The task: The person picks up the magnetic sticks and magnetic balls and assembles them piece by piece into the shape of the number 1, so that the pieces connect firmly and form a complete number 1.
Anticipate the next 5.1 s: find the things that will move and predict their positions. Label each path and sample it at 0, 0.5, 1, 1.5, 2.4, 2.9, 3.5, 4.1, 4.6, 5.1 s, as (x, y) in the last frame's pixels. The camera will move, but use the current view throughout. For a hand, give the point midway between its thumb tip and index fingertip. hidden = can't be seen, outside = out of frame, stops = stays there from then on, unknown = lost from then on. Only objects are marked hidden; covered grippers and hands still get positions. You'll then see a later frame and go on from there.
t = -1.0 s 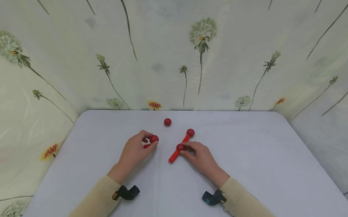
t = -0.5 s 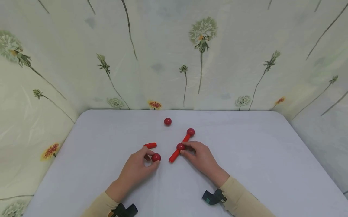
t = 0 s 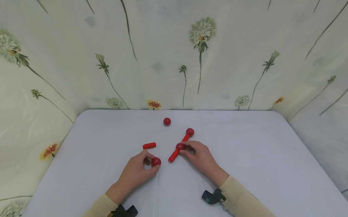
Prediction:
red magnetic ball: (156, 162) (158, 164) (159, 164) (162, 166) (165, 165) (167, 164) (170, 161) (173, 153) stops
red magnetic ball-and-stick chain: (181, 144) (181, 144) (181, 144) (181, 144) (181, 144) (181, 144) (183, 141) (186, 135) stops
left hand: (164, 161) (166, 162) (167, 163) (170, 165) (173, 164) (175, 164) (177, 160) (176, 159) (175, 159) (159, 144)
right hand: (187, 147) (188, 147) (188, 147) (187, 147) (187, 146) (188, 146) (189, 143) (192, 137) stops

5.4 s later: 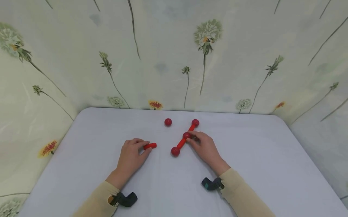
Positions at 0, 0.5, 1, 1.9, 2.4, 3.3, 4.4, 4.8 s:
red magnetic stick: (150, 146) (150, 146) (150, 147) (156, 152) (161, 154) (167, 156) stops
left hand: (158, 144) (158, 146) (157, 146) (164, 151) (169, 153) (175, 155) stops

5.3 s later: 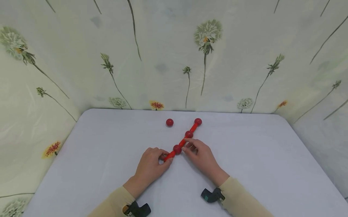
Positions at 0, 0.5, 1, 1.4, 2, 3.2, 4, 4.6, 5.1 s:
red magnetic ball: (170, 122) (170, 122) (170, 122) (170, 122) (170, 122) (168, 125) (157, 138) (152, 150) (154, 158)
left hand: (177, 155) (177, 155) (178, 156) (176, 151) (171, 126) (175, 125) (165, 139) (162, 149) (164, 157)
right hand: (190, 144) (185, 149) stops

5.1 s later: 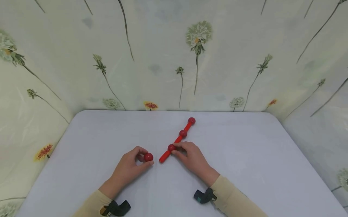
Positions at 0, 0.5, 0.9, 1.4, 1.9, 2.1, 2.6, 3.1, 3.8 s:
red magnetic ball: (171, 148) (171, 148) (171, 148) (172, 148) (172, 148) (172, 148) (172, 150) (169, 159) (161, 163)
red magnetic stick: (164, 157) (165, 157) (165, 156) (165, 156) (165, 156) (165, 156) (165, 159) (165, 170) (161, 176)
red magnetic ball: (148, 157) (151, 161) (154, 164) (156, 164) (157, 164) (158, 165) (159, 168) (160, 183) (159, 189)
red magnetic ball-and-stick chain: (184, 132) (184, 132) (184, 132) (184, 132) (184, 132) (184, 132) (184, 134) (177, 139) (162, 141)
left hand: (158, 156) (160, 160) (164, 163) (166, 163) (167, 163) (168, 164) (168, 167) (169, 182) (168, 188)
right hand: (180, 148) (180, 148) (180, 148) (180, 148) (180, 148) (180, 148) (188, 138) (184, 140) (170, 141)

